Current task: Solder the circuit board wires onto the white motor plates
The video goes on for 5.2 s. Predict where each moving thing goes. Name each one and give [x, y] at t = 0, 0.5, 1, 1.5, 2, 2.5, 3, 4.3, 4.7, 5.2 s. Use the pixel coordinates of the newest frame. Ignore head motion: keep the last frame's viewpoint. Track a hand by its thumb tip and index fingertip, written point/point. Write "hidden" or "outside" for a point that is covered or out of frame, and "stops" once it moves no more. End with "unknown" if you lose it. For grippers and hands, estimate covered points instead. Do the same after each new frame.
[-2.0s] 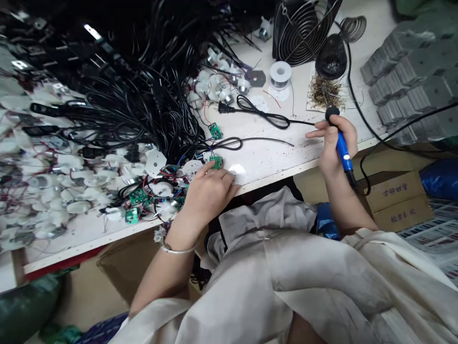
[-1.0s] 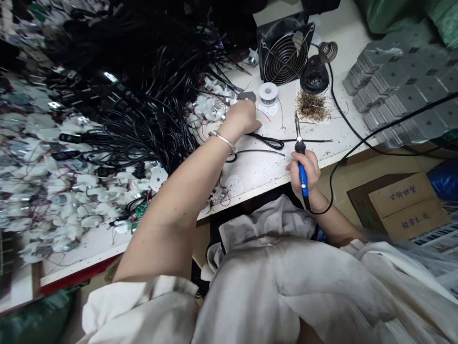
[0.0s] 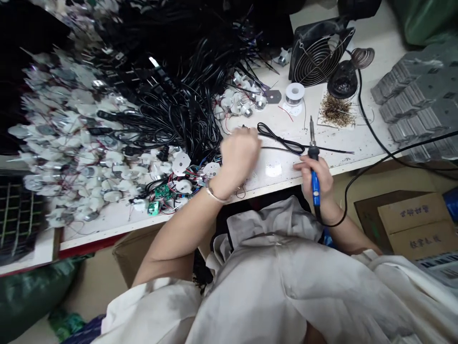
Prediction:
blue soldering iron: [314, 172] [287, 170] [361, 152] [360, 142] [358, 166] [313, 178] [315, 178] [303, 175] [283, 176] [286, 177]
left hand: [255, 141]/[252, 138] [243, 130]/[247, 128] [265, 149]/[263, 152] [261, 156]/[263, 158] [265, 162]/[267, 167] [266, 162]/[267, 167] [266, 161]/[268, 168] [251, 136]/[248, 132] [257, 154]/[260, 157] [265, 155]/[263, 160]
right hand: [303, 169]/[301, 160] [281, 170]/[277, 163] [355, 138]/[351, 127] [350, 127]/[347, 121] [360, 152]/[342, 149] [303, 168]/[294, 170] [304, 167]/[295, 169] [294, 178]/[294, 164] [276, 174]/[271, 166] [278, 176]/[274, 167]

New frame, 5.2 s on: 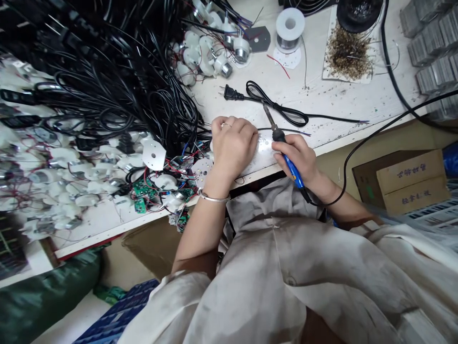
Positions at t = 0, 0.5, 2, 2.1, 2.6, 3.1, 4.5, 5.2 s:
blue soldering iron: [286, 156] [280, 155] [306, 162] [305, 160] [306, 160] [277, 162] [286, 157] [274, 165]
left hand: [257, 131]/[256, 137] [257, 139]/[255, 146] [253, 145]/[253, 151] [252, 144]/[254, 150] [252, 144]/[253, 151] [252, 145]/[253, 151] [73, 172]/[76, 176] outside
right hand: [276, 155]/[270, 145] [272, 156]/[267, 143] [293, 153]/[281, 154] [296, 151]/[283, 152] [299, 152]/[286, 151] [269, 165]/[267, 153] [277, 158]/[279, 152] [268, 159]/[265, 157]

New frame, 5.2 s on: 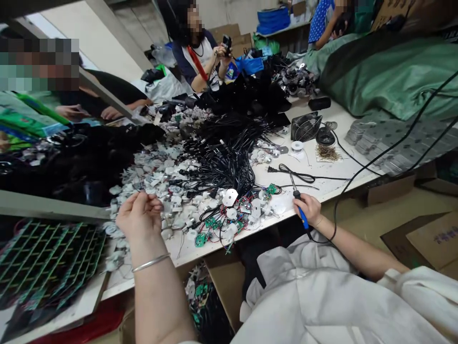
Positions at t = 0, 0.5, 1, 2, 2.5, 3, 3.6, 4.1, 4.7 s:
blue soldering iron: [300, 205] [299, 200] [316, 200] [310, 210] [305, 193] [306, 193] [313, 190] [330, 196] [329, 197]
left hand: [151, 189]/[143, 194] [267, 182]/[260, 182] [309, 203]/[307, 203] [292, 211]/[294, 211] [284, 187]/[285, 189] [276, 177]/[275, 179] [287, 195]/[289, 198] stops
right hand: [295, 202]/[293, 200] [296, 198]/[291, 195] [309, 200]/[305, 199] [302, 212]/[299, 211] [299, 196]/[296, 189] [302, 196]/[299, 189] [307, 195]/[305, 188] [323, 189]/[316, 194] [320, 190]/[311, 195]

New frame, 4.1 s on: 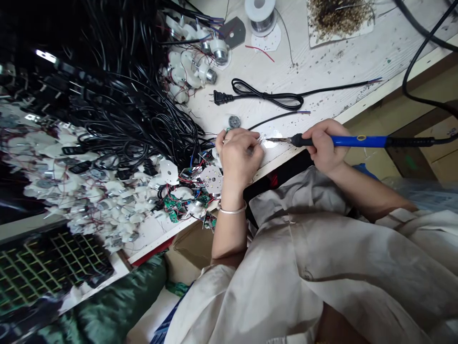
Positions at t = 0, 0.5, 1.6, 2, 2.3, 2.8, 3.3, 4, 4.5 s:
blue soldering iron: [326, 141] [323, 142] [328, 140] [330, 140] [328, 140] [321, 143] [319, 136] [285, 145] [305, 138]

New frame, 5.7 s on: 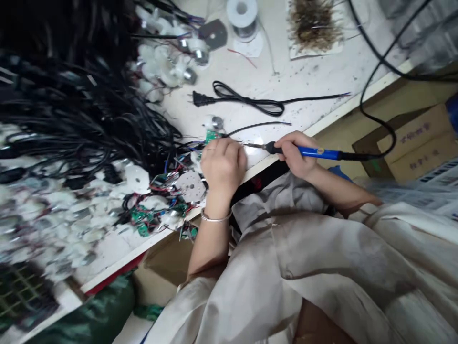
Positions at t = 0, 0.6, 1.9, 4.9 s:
small green circuit board with wires: [211, 138] [219, 136] [214, 136] [216, 146]
right hand: [290, 142]/[280, 147] [290, 143]/[280, 146] outside [103, 174]/[105, 178]

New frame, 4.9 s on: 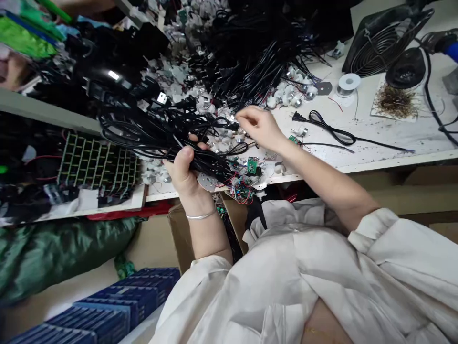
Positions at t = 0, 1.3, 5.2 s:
bundle of black power cords with circuit boards: hidden [198, 128] [130, 263]
right hand: [235, 127]/[226, 132] [205, 140]/[209, 130] [281, 180]/[274, 179]

